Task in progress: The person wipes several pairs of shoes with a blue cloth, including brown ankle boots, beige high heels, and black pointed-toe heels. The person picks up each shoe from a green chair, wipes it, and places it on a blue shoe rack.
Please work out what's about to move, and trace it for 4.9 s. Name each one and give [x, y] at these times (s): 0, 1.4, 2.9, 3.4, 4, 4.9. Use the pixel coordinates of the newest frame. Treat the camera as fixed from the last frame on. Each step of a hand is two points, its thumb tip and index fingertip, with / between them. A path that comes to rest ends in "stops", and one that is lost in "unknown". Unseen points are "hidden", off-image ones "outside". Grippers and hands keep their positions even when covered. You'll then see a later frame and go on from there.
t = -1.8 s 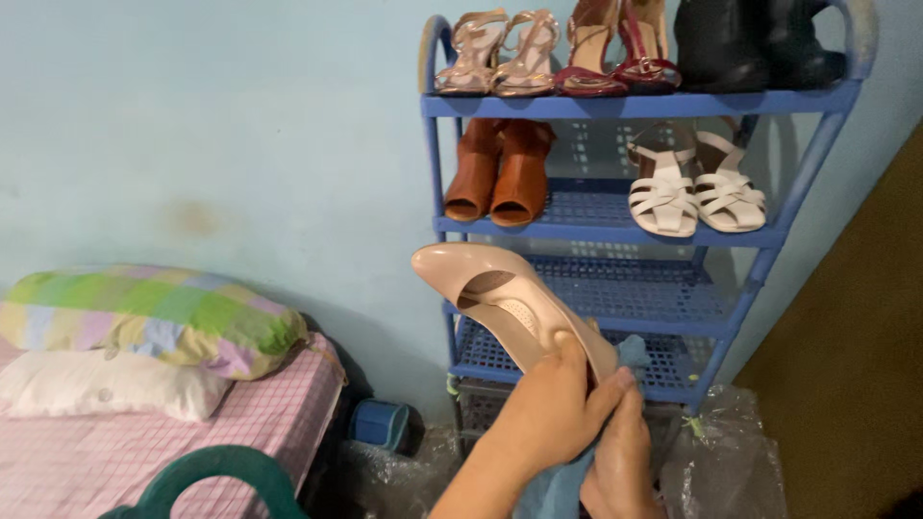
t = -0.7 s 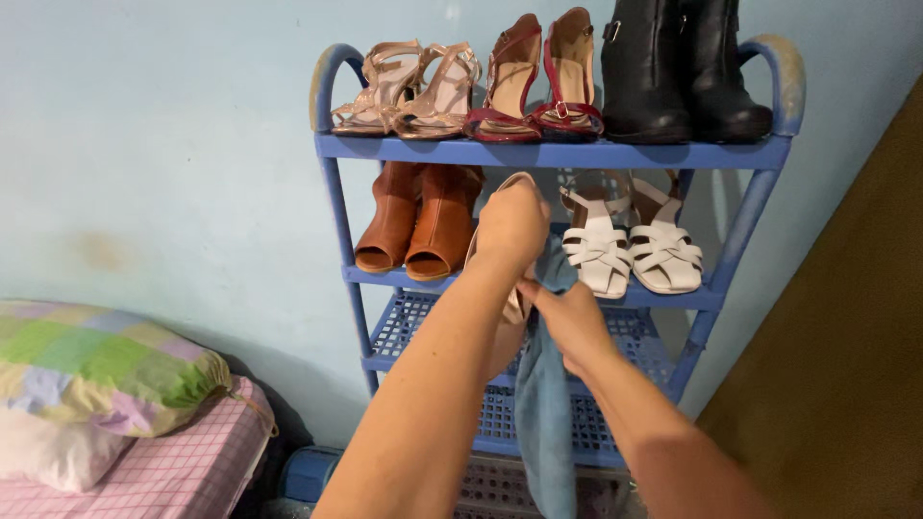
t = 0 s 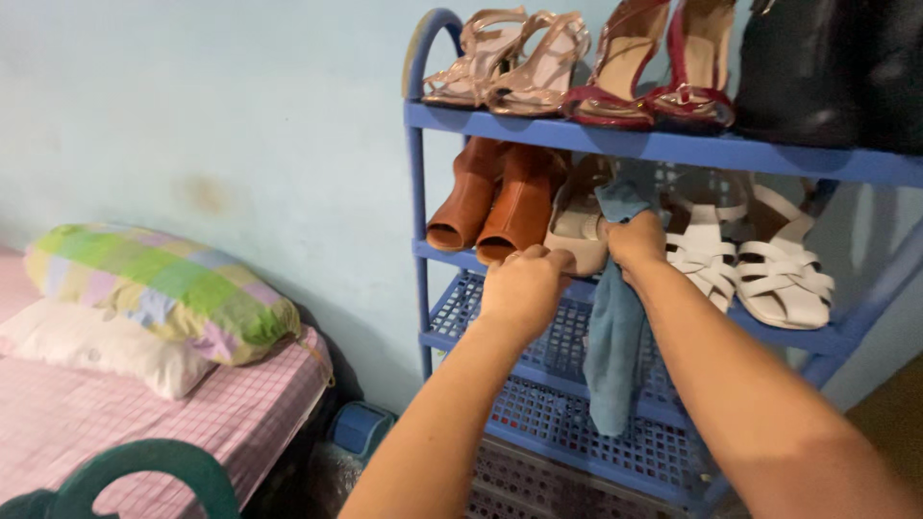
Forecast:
blue cloth: [617, 317] [417, 447] outside outside outside outside
left hand: [567, 277]/[565, 267] [369, 419]/[386, 402] outside outside outside outside
right hand: [603, 220]/[618, 218] [482, 351]/[441, 366] outside outside outside [360, 518]/[347, 507]

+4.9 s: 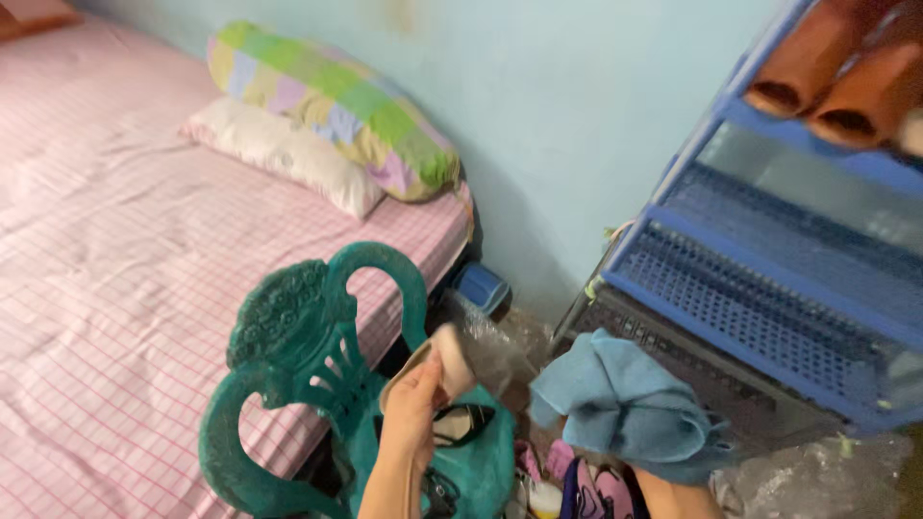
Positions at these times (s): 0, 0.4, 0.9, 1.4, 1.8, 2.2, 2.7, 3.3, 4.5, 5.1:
blue cloth: [623, 407] [758, 378] [759, 401] [779, 424] [820, 440] [872, 490] outside outside outside outside
beige high heel pump: [433, 372] [494, 282] [525, 370] [612, 415] [547, 448] [502, 442] [536, 420] [536, 426] [524, 445] [523, 488]
left hand: [433, 356]/[448, 374] [475, 279]/[463, 232] [523, 309]/[660, 289] [587, 396]/[800, 399] [776, 505]/[792, 429] [715, 464]/[744, 424] [713, 420]/[730, 367] [686, 428]/[722, 382] [712, 434]/[752, 384] [723, 467]/[750, 403]
right hand: [646, 354]/[615, 343] [846, 270]/[791, 238] [743, 426]/[763, 347] [789, 372]/[857, 324] [846, 425]/[875, 364] outside outside/[899, 497] outside/[907, 518] outside outside

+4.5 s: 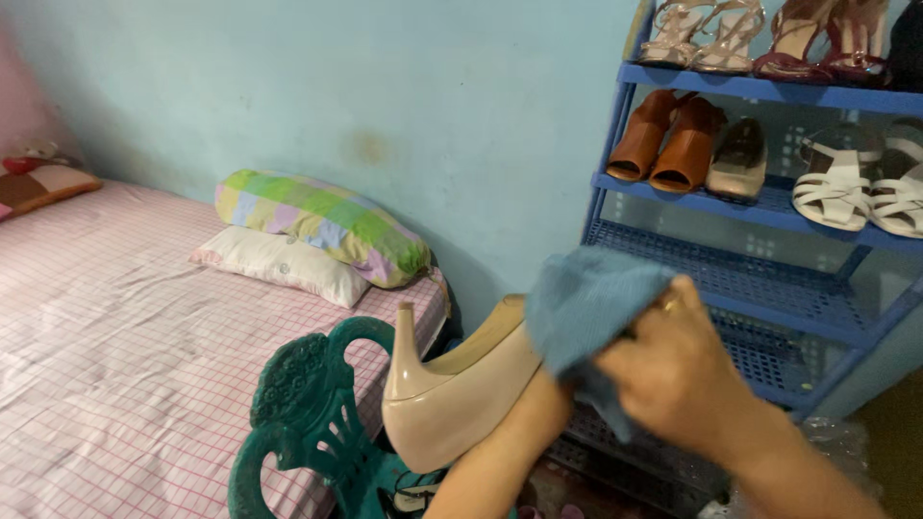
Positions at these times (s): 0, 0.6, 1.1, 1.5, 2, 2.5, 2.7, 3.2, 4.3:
blue cloth: [591, 317] [494, 382] [468, 401] [615, 326] [582, 264] [532, 317] [566, 265] [546, 341] [570, 419]
beige high heel pump: [461, 392] [461, 413] [526, 334] [462, 369] [485, 321] [508, 238] [517, 311] [485, 190] [470, 234]
left hand: [570, 359]/[583, 323] [574, 373]/[578, 331] [578, 365]/[577, 330] [574, 363]/[575, 329] [569, 326]/[573, 271] [436, 262]/[508, 233] [464, 277]/[525, 247] [380, 237]/[454, 181] [360, 240]/[403, 205]
right hand: [603, 356]/[571, 344] [571, 413]/[544, 394] [559, 439]/[539, 419] [643, 317]/[624, 302] [600, 295]/[590, 273] [544, 373]/[541, 344] [553, 304]/[558, 270] [562, 377]/[565, 322] [582, 314]/[523, 325]

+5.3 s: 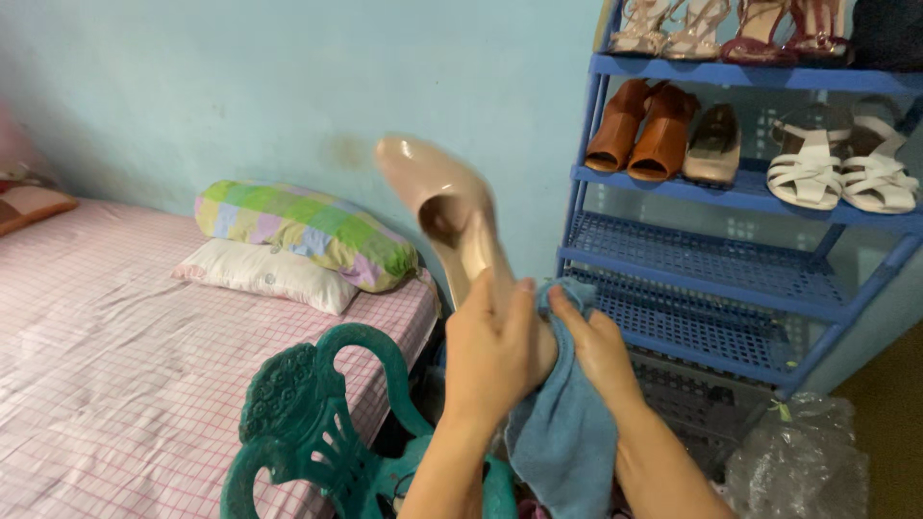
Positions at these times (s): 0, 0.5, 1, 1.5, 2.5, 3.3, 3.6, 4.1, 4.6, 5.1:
blue cloth: [565, 418] [530, 310] [589, 324] [604, 308] [582, 348] [613, 306] [624, 305] [574, 307] [700, 298] [720, 224]
beige high heel pump: [461, 238] [409, 234] [508, 311] [501, 306] [482, 274] [489, 261] [498, 271] [446, 368] [517, 277] [562, 278]
left hand: [525, 286]/[516, 292] [501, 269]/[503, 254] [477, 285]/[507, 273] [572, 327]/[562, 284] [405, 283]/[437, 250] [404, 281]/[436, 242] [409, 300]/[449, 251] [529, 352]/[522, 313] [541, 295]/[554, 252] [564, 271]/[619, 249]
right hand: [561, 294]/[545, 311] [506, 320]/[527, 317] [580, 344]/[582, 310] [586, 321]/[570, 306] [565, 356]/[569, 320] [579, 313]/[606, 266] [572, 301]/[605, 260] [554, 329]/[560, 287] [698, 261]/[715, 248] [673, 238]/[671, 213]

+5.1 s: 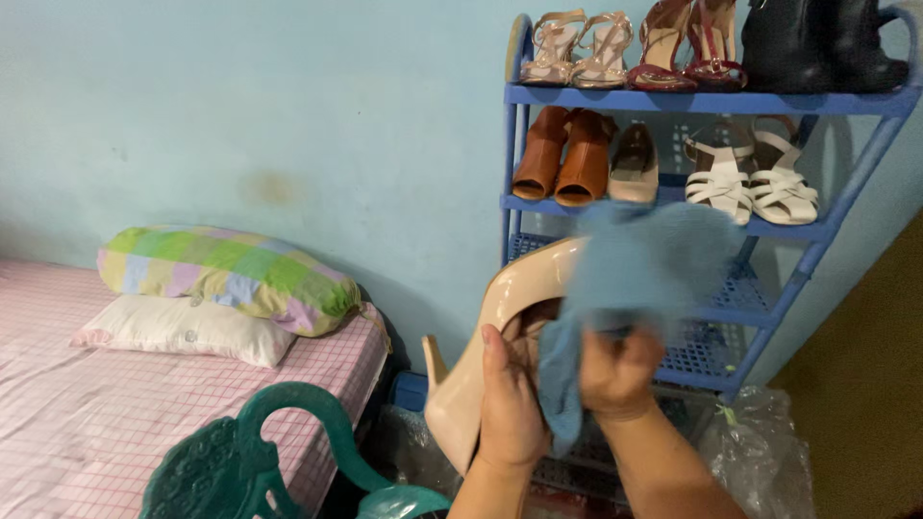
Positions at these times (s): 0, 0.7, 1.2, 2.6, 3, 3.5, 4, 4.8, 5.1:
blue cloth: [635, 285] [622, 352] [711, 349] [710, 285] [732, 284] [736, 284] [734, 290] [758, 250] [741, 259]
beige high heel pump: [487, 339] [577, 276] [620, 264] [699, 159] [715, 161] [693, 160] [690, 166] [691, 173] [697, 171]
left hand: [487, 333]/[544, 300] [595, 264]/[603, 256] [688, 281]/[662, 273] [722, 206]/[699, 206] [737, 190]/[720, 188] [719, 184]/[705, 181] [716, 189]/[704, 187] [665, 204]/[663, 174] [654, 217]/[653, 183]
right hand: [589, 303]/[586, 273] [675, 297]/[635, 288] [761, 283]/[716, 284] [743, 216]/[712, 228] [760, 214]/[731, 227] [764, 216]/[728, 231] [758, 228]/[725, 243] [712, 210]/[749, 169] [696, 216]/[699, 192]

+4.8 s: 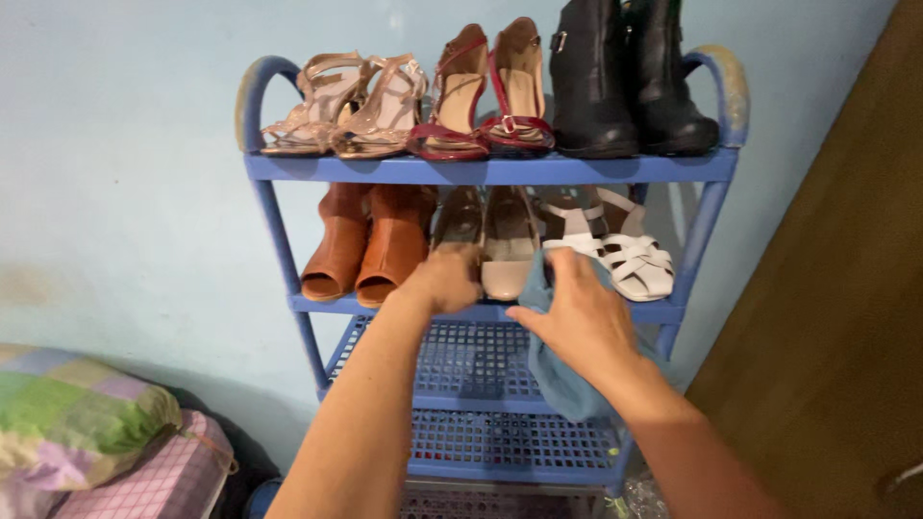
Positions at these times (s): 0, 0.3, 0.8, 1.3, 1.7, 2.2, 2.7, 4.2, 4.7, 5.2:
blue cloth: [570, 360] [559, 364] [545, 370] [492, 335] [380, 440] outside outside outside outside outside
beige high heel pump: [456, 235] [456, 237] [449, 238] [431, 245] stops
beige high heel pump: [508, 245] [511, 245] [504, 239] [498, 223] [498, 223] hidden hidden hidden hidden hidden
left hand: [482, 285]/[480, 247] [472, 302]/[468, 257] [472, 300]/[473, 249] [472, 275]/[465, 253] [313, 369]/[335, 352] outside outside outside outside unknown
right hand: [515, 310]/[553, 254] [506, 310]/[508, 277] [499, 296]/[502, 282] [499, 251]/[480, 241] [372, 351]/[345, 322] outside outside outside unknown

